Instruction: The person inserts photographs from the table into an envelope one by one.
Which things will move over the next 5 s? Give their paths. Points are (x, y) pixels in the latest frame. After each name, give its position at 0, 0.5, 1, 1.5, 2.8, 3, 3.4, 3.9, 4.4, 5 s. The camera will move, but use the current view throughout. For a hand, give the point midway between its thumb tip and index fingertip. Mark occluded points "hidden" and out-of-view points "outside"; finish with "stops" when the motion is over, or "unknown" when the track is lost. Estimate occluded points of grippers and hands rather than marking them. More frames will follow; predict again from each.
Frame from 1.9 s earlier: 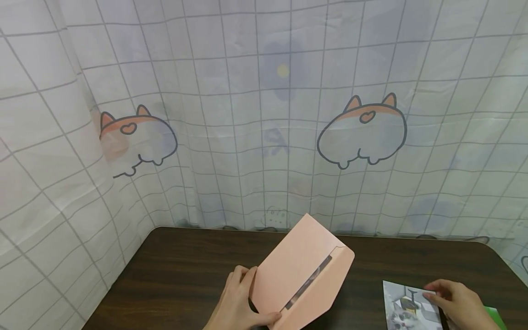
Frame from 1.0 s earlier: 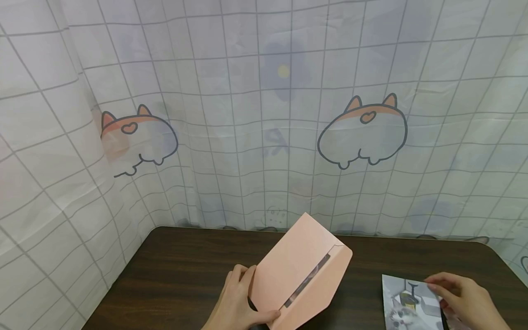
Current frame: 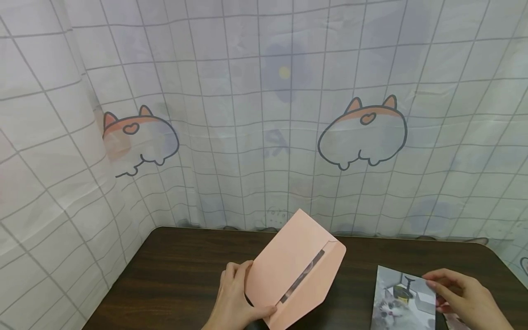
gray and white cat photo: (403, 303) (396, 299) (386, 295) (371, 292) (335, 294) (331, 295) (331, 297) (328, 297) (325, 294) (324, 291)
right hand: (416, 274) (412, 272) (405, 270) (392, 266) (356, 265) (353, 266) (350, 268) (348, 267) (347, 263) (348, 260)

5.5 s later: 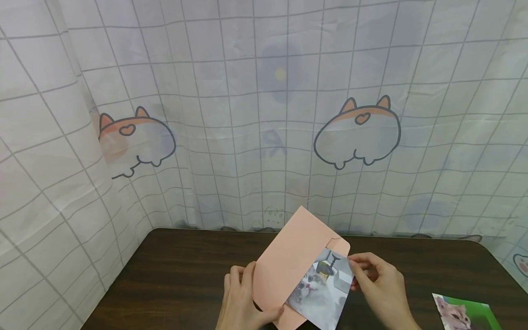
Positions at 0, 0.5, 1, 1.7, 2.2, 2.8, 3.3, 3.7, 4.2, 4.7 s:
pink envelope: (297, 267) (298, 268) (299, 268) (301, 269) (300, 270) (299, 269) (306, 271) stops
gray and white cat photo: (319, 289) (318, 287) (316, 283) (310, 281) (309, 282) (310, 281) (316, 287) stops
right hand: (345, 257) (345, 257) (344, 256) (338, 256) (335, 257) (331, 267) (330, 267) (329, 267) (326, 268) (328, 263)

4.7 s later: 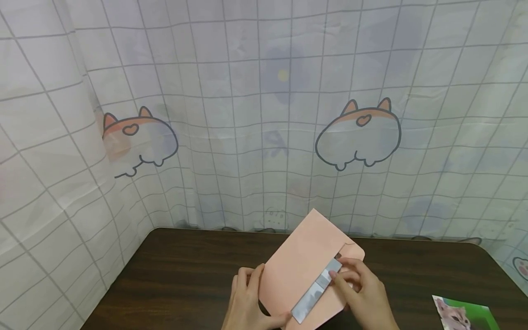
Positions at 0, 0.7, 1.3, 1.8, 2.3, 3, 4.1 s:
gray and white cat photo: (316, 290) (319, 289) (324, 283) (322, 281) (325, 283) stops
right hand: (328, 263) (336, 264) (335, 263) (335, 260) (339, 259) (344, 260) (344, 260)

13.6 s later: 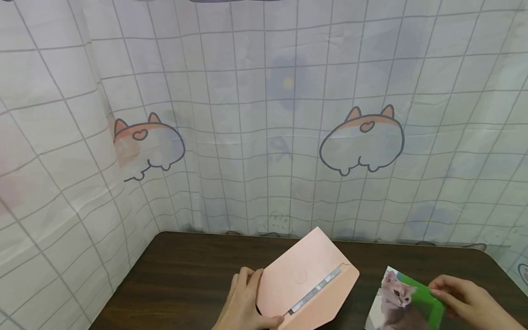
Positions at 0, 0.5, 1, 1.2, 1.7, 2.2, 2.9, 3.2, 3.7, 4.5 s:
gray and white cat photo: (316, 291) (316, 289) (317, 287) (319, 288) (317, 289) (315, 290) (311, 297) (306, 301) hidden hidden
kitten photo with green background: (404, 305) (393, 305) (375, 305) (366, 306) (353, 309) (351, 311) (342, 309) (336, 307) (333, 302) (329, 297)
right hand: (422, 287) (412, 286) (391, 281) (382, 282) (367, 284) (363, 287) (357, 284) (356, 282) (356, 279) (355, 275)

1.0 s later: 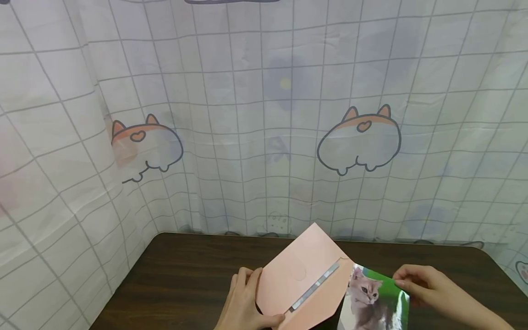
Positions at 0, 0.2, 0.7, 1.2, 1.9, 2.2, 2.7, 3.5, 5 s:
gray and white cat photo: (315, 287) (317, 287) (315, 289) (314, 290) (310, 297) (304, 301) hidden hidden hidden
kitten photo with green background: (373, 303) (364, 305) (352, 308) (349, 310) (340, 309) (335, 306) (332, 301) (328, 296) (322, 293)
right hand: (389, 280) (380, 281) (365, 283) (361, 286) (355, 284) (354, 282) (355, 278) (353, 274) (340, 270)

